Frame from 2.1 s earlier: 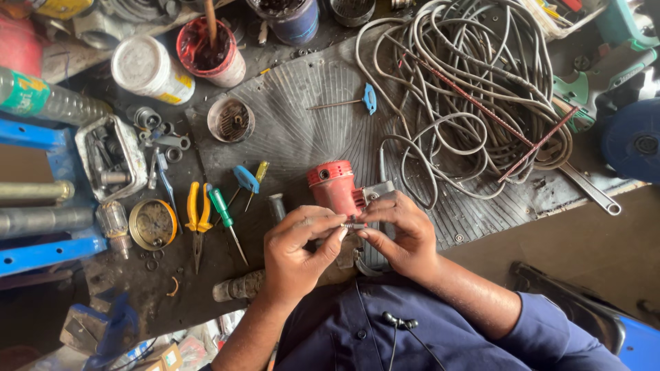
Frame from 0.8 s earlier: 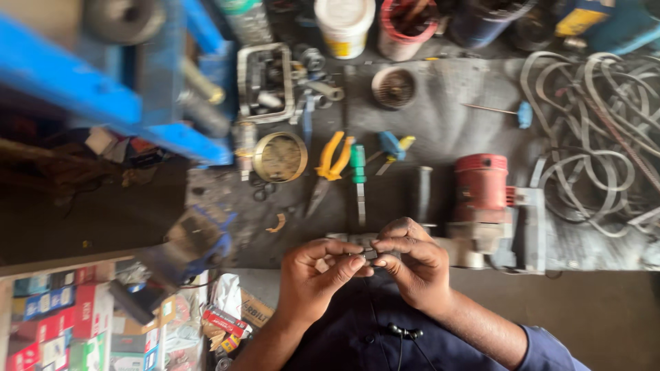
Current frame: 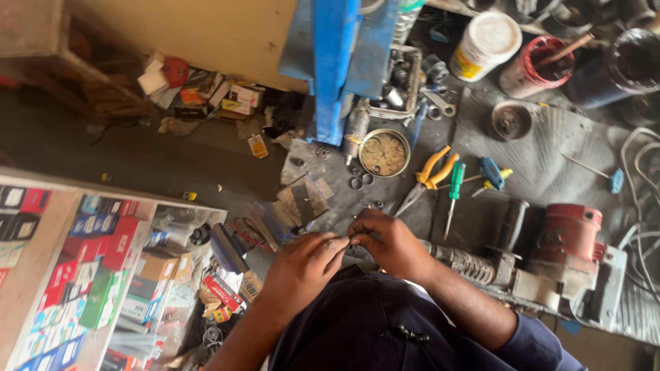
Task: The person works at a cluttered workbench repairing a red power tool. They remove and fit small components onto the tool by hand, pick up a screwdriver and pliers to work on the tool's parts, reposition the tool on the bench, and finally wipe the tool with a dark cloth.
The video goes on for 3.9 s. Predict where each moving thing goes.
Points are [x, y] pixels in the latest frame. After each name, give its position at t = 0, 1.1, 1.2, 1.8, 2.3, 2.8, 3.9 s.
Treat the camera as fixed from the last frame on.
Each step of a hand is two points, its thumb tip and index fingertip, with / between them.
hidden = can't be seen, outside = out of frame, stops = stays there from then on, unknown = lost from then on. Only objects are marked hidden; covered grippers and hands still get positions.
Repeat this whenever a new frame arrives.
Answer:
carbon brush with spring: [349, 241] [298, 199] [299, 200] [307, 196] [304, 201] hidden hidden
left hand: [342, 253]/[344, 239] [300, 205]/[297, 201] [301, 204]/[300, 199] [311, 196]/[308, 185] [307, 200]/[305, 191] [307, 196]/[308, 192] [312, 197]/[303, 201]
right hand: [352, 242]/[351, 235] [301, 218]/[299, 187] [302, 218]/[299, 187] [304, 216]/[302, 182] [307, 220]/[303, 186] [309, 220]/[304, 184] [313, 220]/[302, 183]

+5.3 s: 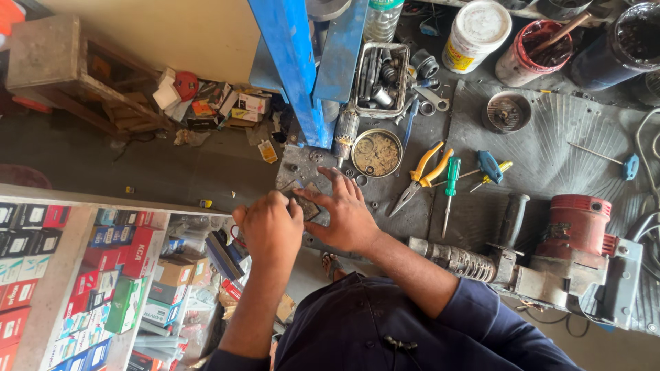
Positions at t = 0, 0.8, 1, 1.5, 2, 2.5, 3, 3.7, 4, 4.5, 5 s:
carbon brush with spring: hidden hidden [294, 193] [399, 252] [533, 255] [593, 207] [597, 208] [602, 208] [599, 209] [590, 207] [582, 206]
left hand: [294, 197]/[285, 206] [292, 192]/[285, 199] [304, 212]/[299, 212] [390, 250]/[391, 250] [510, 251]/[514, 243] [584, 204]/[590, 197] [581, 205]/[576, 201] [580, 211]/[597, 192] [578, 212]/[581, 205] [560, 202]/[558, 204] [568, 204]/[569, 195]
right hand: [302, 225]/[291, 185] [298, 225]/[290, 183] [303, 247]/[303, 191] [396, 264]/[401, 247] [542, 275]/[541, 268] [540, 270]/[539, 253] [539, 270]/[538, 253] [562, 286]/[561, 266] [554, 282]/[551, 266] stops

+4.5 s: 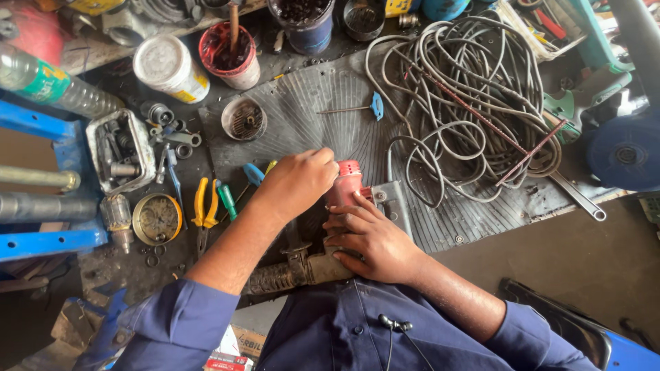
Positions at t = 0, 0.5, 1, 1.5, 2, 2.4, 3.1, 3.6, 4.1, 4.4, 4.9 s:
left hand: [325, 175]/[322, 178] [333, 173]/[330, 164] [308, 161]/[309, 156] [238, 133]/[235, 122] [243, 111]/[246, 111] [327, 174]/[323, 169] [331, 186]/[334, 176] [332, 180]/[330, 175] [334, 179]/[331, 175] [333, 180]/[331, 175] [327, 189]/[333, 176]
right hand: [338, 259]/[330, 246] [338, 258]/[330, 244] [343, 258]/[329, 243] [338, 255]/[330, 242] [341, 257]/[331, 242] [339, 258]/[331, 245] [338, 258]/[331, 247] [338, 260]/[331, 246] [338, 259]/[331, 246] [338, 259]/[331, 246] [345, 235]/[337, 225]

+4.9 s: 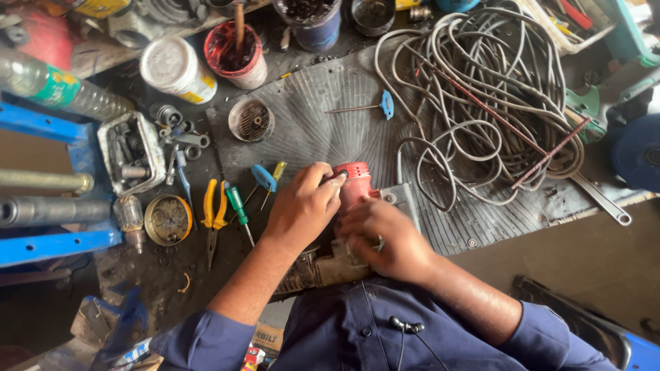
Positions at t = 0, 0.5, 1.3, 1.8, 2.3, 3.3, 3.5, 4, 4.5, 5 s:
blue T-handle hex key: [262, 180] [262, 180] [264, 179] [247, 161] [259, 158] stops
small yellow screwdriver: [276, 176] [276, 176] [276, 176] [276, 176] [276, 176] [328, 166] [333, 165] hidden hidden hidden
left hand: [335, 192]/[341, 178] [333, 186]/[337, 177] [256, 192]/[254, 162] [264, 172]/[241, 136] [266, 170]/[256, 153] [336, 171]/[329, 151] [340, 174]/[330, 151] [353, 175]/[349, 151] [342, 170]/[348, 150] [337, 176]/[345, 155]
right hand: [353, 239]/[345, 228] [355, 181]/[340, 168] [348, 179]/[349, 169] [350, 181]/[352, 170] [346, 181]/[353, 174] [345, 189]/[352, 175] stops

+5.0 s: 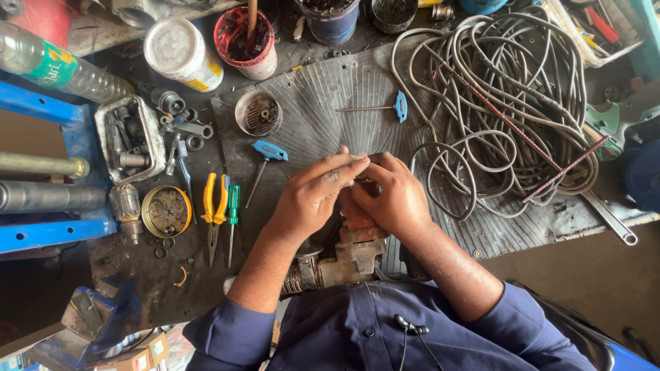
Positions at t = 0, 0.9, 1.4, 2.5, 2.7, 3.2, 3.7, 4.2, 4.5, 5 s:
small yellow screwdriver: hidden [346, 174] hidden hidden hidden [290, 173] [281, 203] stops
left hand: [350, 180]/[361, 159] [351, 180]/[352, 156] [352, 177]/[354, 153] [358, 173]/[367, 151] [363, 175]/[373, 150] [293, 179]/[282, 167] [346, 187]/[352, 179] [349, 181]/[352, 174] [343, 172]/[352, 170] [344, 181]/[348, 176]
right hand: [354, 188]/[363, 176] [359, 198]/[356, 173] [363, 192]/[357, 172] [355, 183]/[367, 173] [357, 182]/[367, 171] [354, 177]/[361, 168] [355, 175]/[358, 167] [364, 176]/[359, 163] [365, 181]/[360, 166] [369, 178]/[368, 167]

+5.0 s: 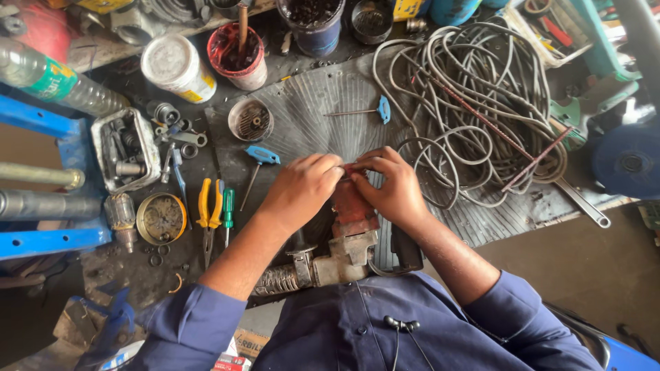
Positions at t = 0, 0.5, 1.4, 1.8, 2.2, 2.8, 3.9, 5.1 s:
small black brush cap: [343, 168] hidden hidden hidden hidden hidden [342, 178] [332, 178]
left hand: [332, 179]/[336, 175] [338, 182]/[337, 174] [341, 188]/[339, 189] [341, 185]/[340, 184] [318, 160]/[320, 150] [335, 166]/[343, 166] [334, 183]/[333, 172] [327, 177]/[323, 170]
right hand: [356, 176]/[354, 165] [359, 175]/[357, 167] [356, 178]/[354, 168] [355, 185]/[352, 170] [355, 188]/[355, 173] [338, 200]/[353, 158] [354, 191]/[348, 174] [341, 196]/[343, 173]

